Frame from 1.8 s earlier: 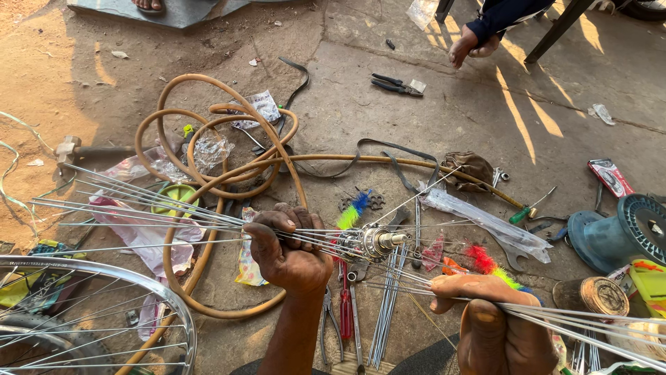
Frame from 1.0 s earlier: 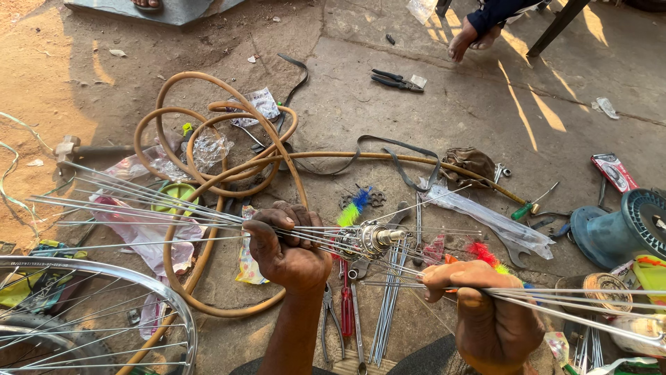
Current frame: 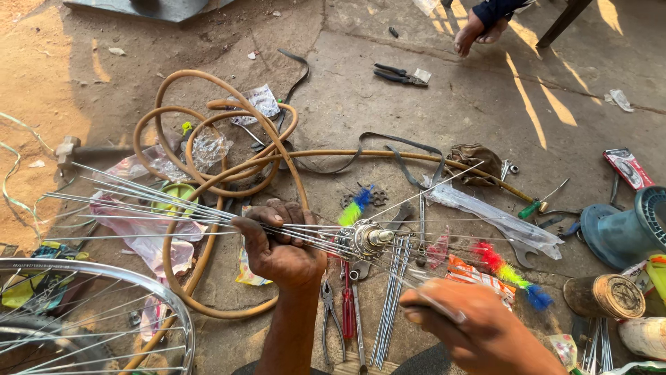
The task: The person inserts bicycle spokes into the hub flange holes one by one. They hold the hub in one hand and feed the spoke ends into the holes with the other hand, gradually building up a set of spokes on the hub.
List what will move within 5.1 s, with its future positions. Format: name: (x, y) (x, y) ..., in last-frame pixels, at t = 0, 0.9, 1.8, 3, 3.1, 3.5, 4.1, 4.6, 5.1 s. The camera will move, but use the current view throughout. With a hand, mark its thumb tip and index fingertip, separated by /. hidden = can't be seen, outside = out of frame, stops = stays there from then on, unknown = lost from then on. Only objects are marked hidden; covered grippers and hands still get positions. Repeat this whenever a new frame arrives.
metal bicycle hub with spokes: (363, 240) (367, 257) (371, 252) (368, 246) (365, 245) (362, 245) (366, 247) stops
bunch of loose steel spokes: (427, 300) (469, 307) (541, 291) (525, 278) (525, 277) (515, 261) (499, 279) (473, 332) (528, 287)
left hand: (232, 221)/(271, 226) (278, 225)/(304, 236) (290, 226)/(314, 232) (279, 227)/(304, 229) (280, 226)/(304, 230) (270, 227)/(295, 233) (260, 220)/(289, 229) (266, 224)/(296, 232) (269, 228)/(304, 235)
right hand: (411, 313)/(407, 299) (588, 336)/(523, 307) (505, 280)/(478, 273) (490, 274)/(482, 255) (491, 272)/(483, 253) (475, 258)/(461, 249) (533, 305)/(502, 269) (533, 345)/(505, 320) (540, 310)/(508, 279)

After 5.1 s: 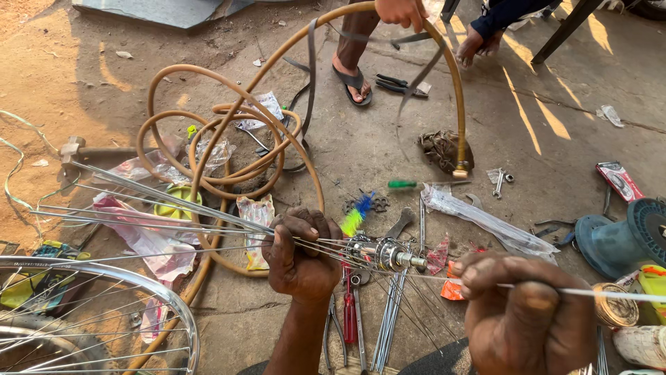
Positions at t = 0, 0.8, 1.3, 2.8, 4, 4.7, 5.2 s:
metal bicycle hub with spokes: (375, 253) (367, 246) (365, 243) (367, 245) (372, 248) (384, 270) (447, 374)
bunch of loose steel spokes: (531, 290) (529, 262) (434, 259) hidden hidden hidden hidden
left hand: (276, 230)/(311, 238) (259, 226)/(290, 230) (257, 220)/(289, 224) (257, 220)/(290, 225) (263, 221)/(296, 228) (279, 223)/(311, 235) (452, 249)/(430, 286)
right hand: (543, 311)/(511, 282) (495, 268)/(472, 256) (463, 270)/(489, 226) (375, 285)/(372, 250) (359, 305)/(362, 268) (400, 348)/(400, 327) (441, 281)/(429, 247)

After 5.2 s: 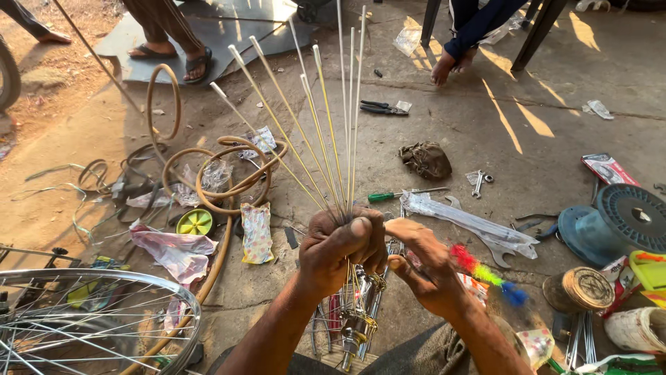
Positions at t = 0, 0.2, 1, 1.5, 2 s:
metal bicycle hub with spokes: (357, 318) (359, 322) (371, 302) (376, 292) (401, 298)
left hand: (354, 223)/(352, 256) (372, 238)/(377, 262) (330, 244)/(345, 276) (369, 221)/(394, 236) (420, 250)/(422, 249)
right hand: (389, 263)/(381, 237) (392, 283)/(382, 248) (395, 298)/(400, 290) (414, 238)/(413, 241) (398, 250)/(407, 199)

